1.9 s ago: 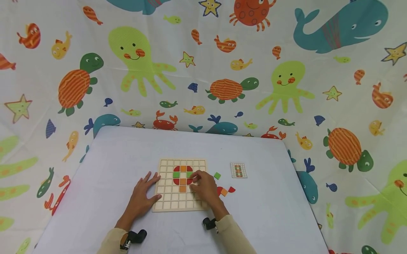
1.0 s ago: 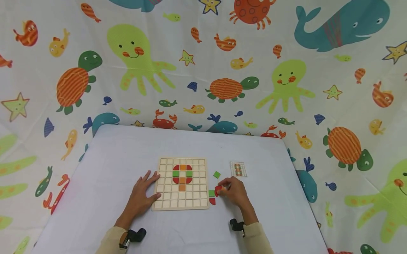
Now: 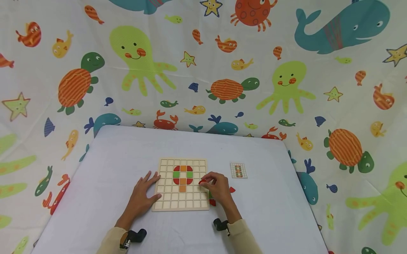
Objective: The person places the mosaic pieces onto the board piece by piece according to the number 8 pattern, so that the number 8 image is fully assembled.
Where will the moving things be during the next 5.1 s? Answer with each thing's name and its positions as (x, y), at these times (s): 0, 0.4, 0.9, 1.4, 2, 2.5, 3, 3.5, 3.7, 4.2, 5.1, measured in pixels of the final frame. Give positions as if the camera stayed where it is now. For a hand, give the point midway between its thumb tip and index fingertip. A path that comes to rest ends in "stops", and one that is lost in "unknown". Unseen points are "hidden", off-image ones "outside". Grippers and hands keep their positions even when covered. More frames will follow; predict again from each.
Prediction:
red quarter-circle tile: (203, 182) (185, 184) (177, 189) stops
red quarter-circle tile: (217, 194) (217, 194) (217, 194) (217, 194) (217, 194) (217, 194) (218, 192) (206, 189) (197, 188) (190, 190) (190, 189)
right hand: (197, 183) (180, 185) (172, 188) (172, 189) (177, 191) (204, 190) (214, 195) (201, 190) (192, 190) (184, 192) (189, 187)

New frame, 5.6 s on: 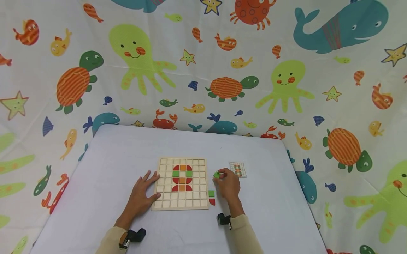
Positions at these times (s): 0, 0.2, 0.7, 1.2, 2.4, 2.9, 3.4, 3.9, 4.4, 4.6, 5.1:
green square tile: (217, 175) (216, 175) (207, 178) (184, 189) (174, 195) stops
green square tile: (211, 193) (211, 193) (211, 193) (211, 193) (211, 193) (211, 193) (211, 193) (193, 192) (190, 196) stops
right hand: (212, 176) (213, 177) (203, 179) (181, 189) (180, 195) (207, 190) (208, 194) (191, 193) (186, 196) (187, 197) (210, 191)

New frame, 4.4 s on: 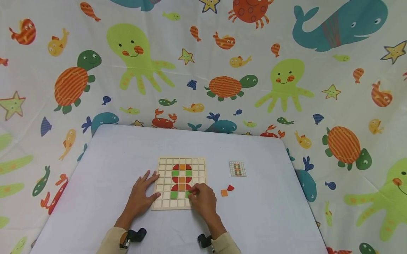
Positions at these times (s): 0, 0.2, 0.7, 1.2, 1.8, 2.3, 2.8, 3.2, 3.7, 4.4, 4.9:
red quarter-circle tile: (212, 200) (212, 200) (212, 200) (212, 200) (195, 199) (177, 201) stops
orange square tile: (224, 193) (224, 193) (224, 193) (224, 193) (224, 193) (224, 193) (224, 193) (224, 193) (224, 193) (224, 192) (210, 195)
right hand: (185, 195) (186, 196) (209, 190) (207, 202) (191, 198) (172, 202) (168, 202) (168, 203) (179, 198) (220, 194) (205, 195)

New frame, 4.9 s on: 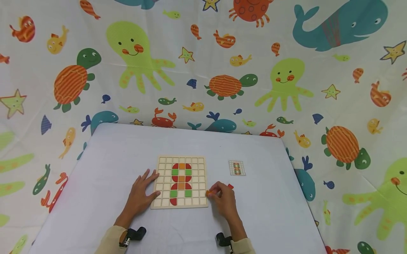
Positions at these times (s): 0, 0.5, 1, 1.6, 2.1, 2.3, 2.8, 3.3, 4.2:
orange square tile: (209, 194) (186, 200) (181, 201) stops
red quarter-circle tile: (231, 187) (231, 187) (231, 187) (230, 186) (230, 186) (228, 186) (221, 186) (213, 190) (189, 201)
right hand: (205, 194) (181, 201) (176, 201) (211, 187) (223, 187) (223, 186) (219, 186) (207, 192) (187, 199)

